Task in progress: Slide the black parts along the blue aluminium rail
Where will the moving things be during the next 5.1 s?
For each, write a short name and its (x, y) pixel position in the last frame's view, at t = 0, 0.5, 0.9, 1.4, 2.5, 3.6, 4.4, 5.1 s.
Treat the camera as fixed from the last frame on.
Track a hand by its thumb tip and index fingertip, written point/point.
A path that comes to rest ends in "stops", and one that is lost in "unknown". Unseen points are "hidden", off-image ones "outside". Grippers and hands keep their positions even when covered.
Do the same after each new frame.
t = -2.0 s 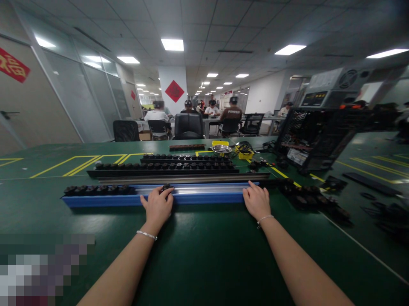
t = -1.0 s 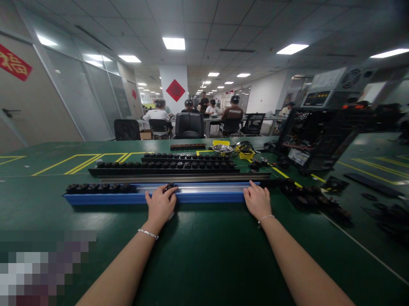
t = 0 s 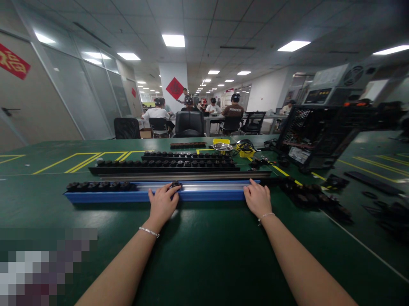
small black plastic part: (176, 184) (179, 185) (180, 185) (183, 185) (187, 185) (191, 185) (193, 185) (196, 184)
left hand: (176, 193)/(180, 187) (178, 194)/(182, 188) (180, 195)/(183, 188) (182, 197)/(185, 189) (185, 201)/(189, 189) (186, 202)/(188, 189) (186, 202)/(190, 190) (185, 205)/(191, 190)
right hand: (245, 187)/(245, 194) (245, 187)/(245, 193) (245, 187)/(245, 193) (245, 187)/(244, 193) (245, 187)/(244, 192) (220, 187)/(219, 181) (193, 188)/(195, 182) (193, 186)/(196, 182)

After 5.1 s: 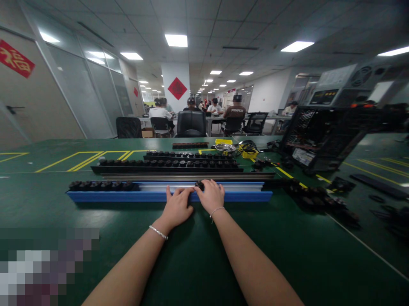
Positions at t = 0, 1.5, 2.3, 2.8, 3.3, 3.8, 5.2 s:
small black plastic part: (199, 185) (205, 185) (209, 184) (212, 185) (213, 185) (214, 185) (221, 185)
right hand: (196, 187)/(200, 183) (203, 187)/(206, 182) (208, 186)/(211, 182) (211, 187)/(213, 182) (211, 187)/(213, 183) (212, 186)/(214, 184) (219, 186)/(220, 186)

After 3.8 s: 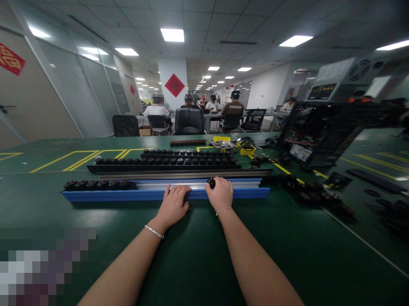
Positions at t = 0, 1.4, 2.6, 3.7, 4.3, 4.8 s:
small black plastic part: (212, 182) (218, 182) (227, 182) (233, 181) stops
right hand: (209, 183)/(211, 181) (216, 183)/(218, 183) (225, 183)/(226, 183) (232, 183)/(233, 181) stops

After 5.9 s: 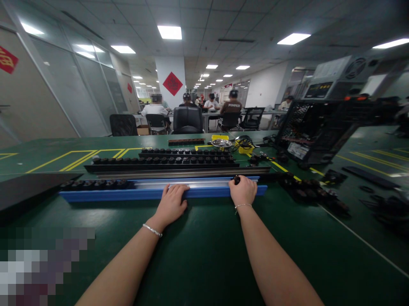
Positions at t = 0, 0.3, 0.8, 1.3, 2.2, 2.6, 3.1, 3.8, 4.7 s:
small black plastic part: (236, 179) (237, 179) (239, 179) (240, 180) (245, 180) (249, 179) (250, 180) (252, 180) (256, 180)
right hand: (234, 181)/(236, 180) (235, 181)/(237, 180) (236, 181)/(238, 179) (239, 181)/(240, 179) (242, 181)/(245, 179) (246, 181)/(248, 179) (247, 180)/(249, 180) (248, 181)/(251, 179) (253, 181)/(253, 182)

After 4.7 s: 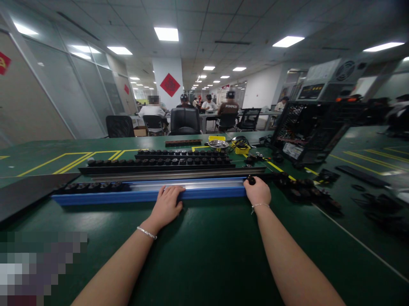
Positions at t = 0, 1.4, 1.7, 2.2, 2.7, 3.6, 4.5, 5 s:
small black plastic part: (251, 180) (259, 179) (261, 180) (278, 183) (328, 206) hidden hidden hidden
right hand: (248, 181)/(248, 182) (255, 180)/(257, 177) (257, 180)/(259, 177) (273, 184)/(278, 179) (319, 207)/(327, 203) (248, 185)/(245, 181) stops

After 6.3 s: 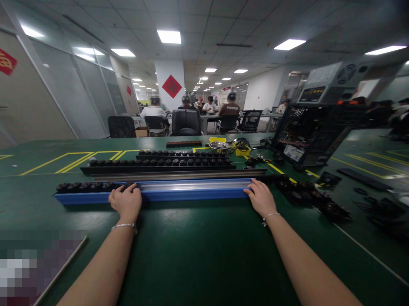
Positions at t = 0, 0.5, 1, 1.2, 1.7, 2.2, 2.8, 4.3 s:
small black plastic part: (128, 186) (131, 186) (134, 185) (134, 186) (136, 186) (136, 185) (138, 186) (142, 186)
left hand: (134, 188)/(134, 185) (136, 188)/(137, 186) (138, 188)/(139, 186) (139, 188)/(140, 186) (140, 188)/(142, 184) (142, 185)/(130, 179) (144, 185)/(134, 181) (148, 185)/(140, 182)

